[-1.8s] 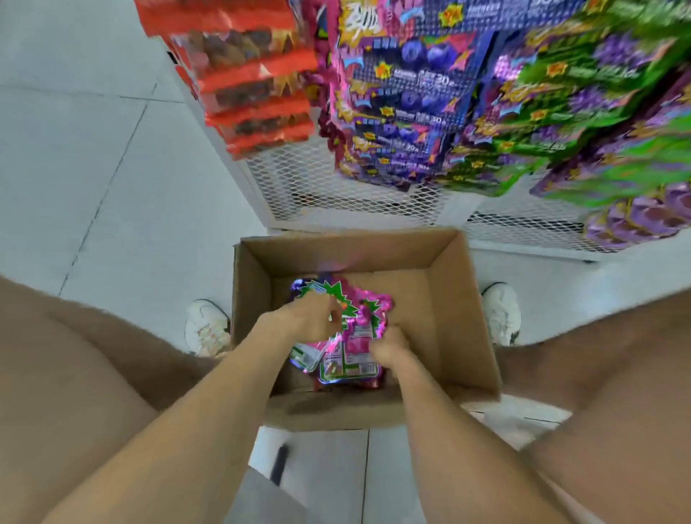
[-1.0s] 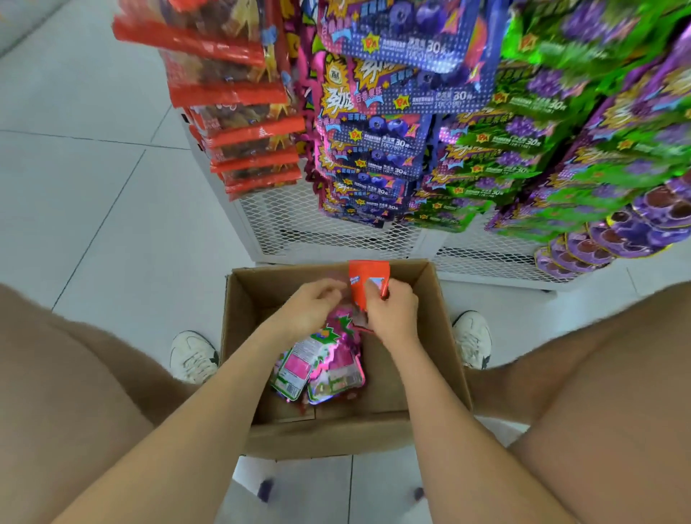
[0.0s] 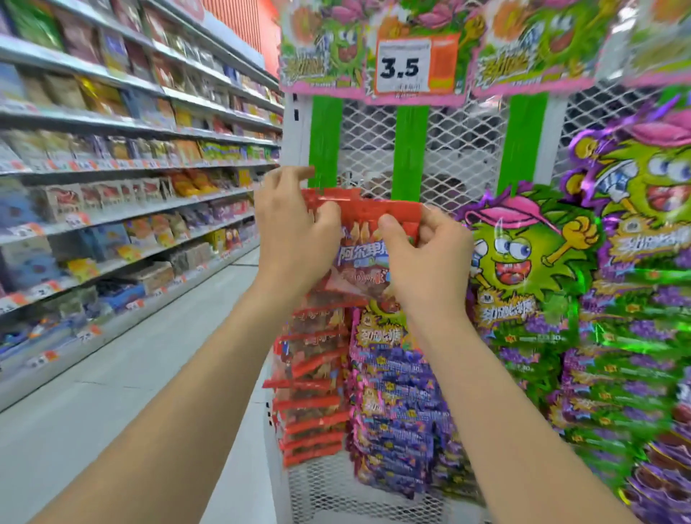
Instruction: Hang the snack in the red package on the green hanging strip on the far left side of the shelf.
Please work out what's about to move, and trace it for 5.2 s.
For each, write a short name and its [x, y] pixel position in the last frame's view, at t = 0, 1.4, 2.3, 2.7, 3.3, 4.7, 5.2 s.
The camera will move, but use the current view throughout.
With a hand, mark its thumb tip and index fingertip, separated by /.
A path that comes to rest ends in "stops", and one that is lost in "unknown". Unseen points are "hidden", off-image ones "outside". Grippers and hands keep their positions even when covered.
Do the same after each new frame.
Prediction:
red snack packet: [363, 248] [325, 220] stops
red snack packet: hidden hidden hidden hidden outside [351, 208] [327, 138]
left hand: [327, 206]/[319, 176] [339, 349]/[341, 337] unknown
right hand: [384, 217]/[385, 221] [376, 360]/[368, 356] outside outside outside [375, 164]/[379, 162] [353, 81]/[384, 81]

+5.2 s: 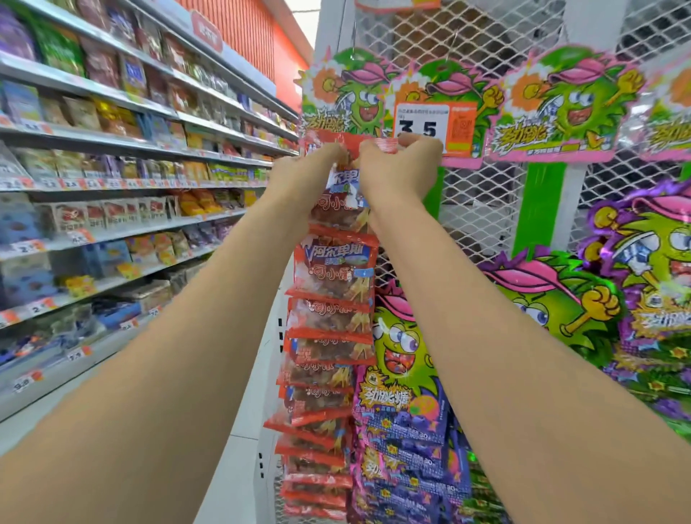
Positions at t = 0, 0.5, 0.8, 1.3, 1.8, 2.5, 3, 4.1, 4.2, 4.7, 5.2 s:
red snack packet: [340, 189] [350, 194] [340, 215] [344, 195] [345, 212] [340, 224] [334, 218] stops
strip of red snack packets: [322, 394] [322, 394] [322, 394] [322, 394] [322, 394] [322, 394] [322, 394] [297, 395] [291, 401] [328, 412] [344, 425]
left hand: [349, 146]/[324, 167] [351, 158]/[355, 170] [343, 172]/[341, 184] [342, 152]/[354, 172] [340, 151]/[346, 171] [322, 165]/[327, 195] [315, 270]/[304, 279] [274, 351]/[288, 392] [265, 349]/[284, 390] [297, 385]/[285, 399] outside
right hand: [370, 136]/[401, 137] [370, 154]/[402, 145] [366, 180]/[396, 164] [365, 136]/[401, 130] [360, 161]/[383, 152] [358, 174]/[361, 171] [342, 289]/[365, 291] [302, 430]/[346, 389] [299, 438]/[340, 398] [346, 470]/[355, 464] outside

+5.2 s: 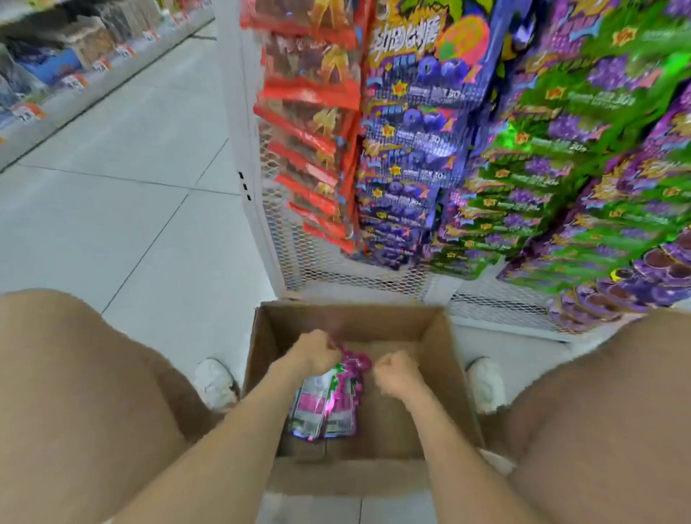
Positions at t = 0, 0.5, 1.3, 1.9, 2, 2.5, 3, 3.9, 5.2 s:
green monster candy packet: [314, 400] [306, 385] [379, 294] outside outside outside outside hidden outside
left hand: [343, 354]/[330, 367] [343, 394]/[320, 362] [349, 266]/[342, 268] outside outside outside outside unknown
right hand: [376, 377]/[377, 386] [378, 386]/[376, 392] [427, 267]/[424, 275] outside outside unknown

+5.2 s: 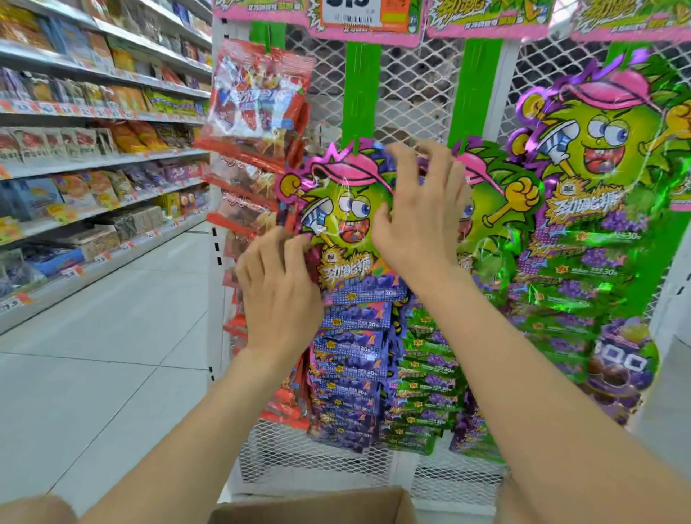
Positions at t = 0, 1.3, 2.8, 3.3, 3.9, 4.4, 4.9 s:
green monster candy packet: [351, 221] [336, 230] stops
green monster candy packet: outside outside outside [329, 493] [381, 192] [393, 158] [377, 190]
left hand: [295, 280]/[299, 244] [287, 366]/[289, 359] outside [324, 427]/[324, 430] [344, 132]/[350, 102] [359, 76]/[364, 94] [366, 98]/[362, 112]
right hand: [391, 209]/[396, 154] [340, 385]/[328, 370] outside [335, 430]/[339, 440] [410, 112]/[418, 115] [398, 59]/[399, 42] [389, 94]/[394, 84]

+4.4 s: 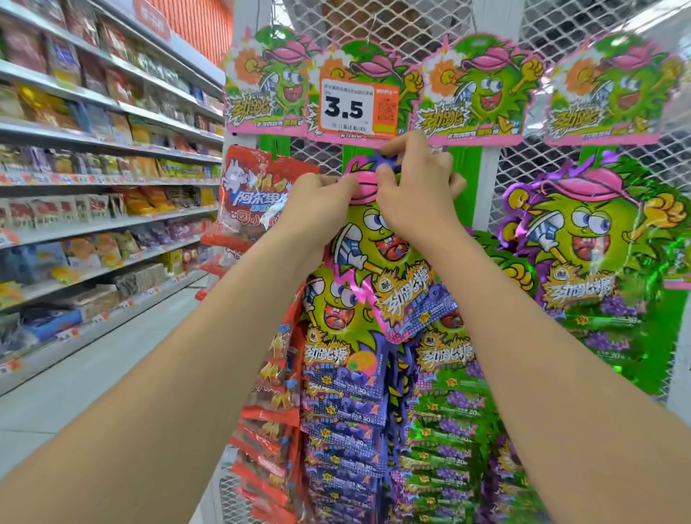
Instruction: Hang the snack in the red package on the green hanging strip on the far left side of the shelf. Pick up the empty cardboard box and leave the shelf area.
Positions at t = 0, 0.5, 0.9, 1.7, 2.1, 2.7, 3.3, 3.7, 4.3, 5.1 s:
green monster candy packet: [389, 248] [375, 275] [364, 280] [351, 270] [351, 270] [351, 270] hidden hidden hidden hidden
open cardboard box: outside outside outside outside outside outside outside outside outside [129, 192]
left hand: [355, 180]/[359, 195] [362, 198]/[358, 209] [338, 227]/[341, 177] [292, 328]/[297, 280] [258, 330]/[277, 278] outside outside outside outside [60, 200]/[51, 206]
right hand: [390, 166]/[390, 151] [382, 194]/[387, 184] [372, 233]/[395, 211] [369, 281]/[360, 237] [340, 326]/[348, 273] outside outside outside [76, 268]/[97, 269] [196, 193]/[201, 196]

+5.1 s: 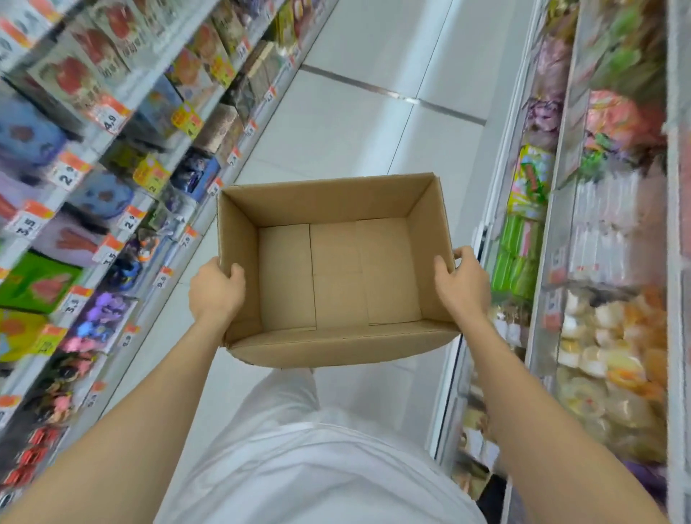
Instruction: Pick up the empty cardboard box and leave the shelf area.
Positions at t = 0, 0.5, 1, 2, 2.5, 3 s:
open cardboard box: [338, 272] [425, 27] outside outside outside outside
left hand: [234, 265]/[229, 282] [348, 22]/[341, 33] outside outside outside outside
right hand: [442, 258]/[449, 263] [507, 69]/[515, 79] outside outside outside outside

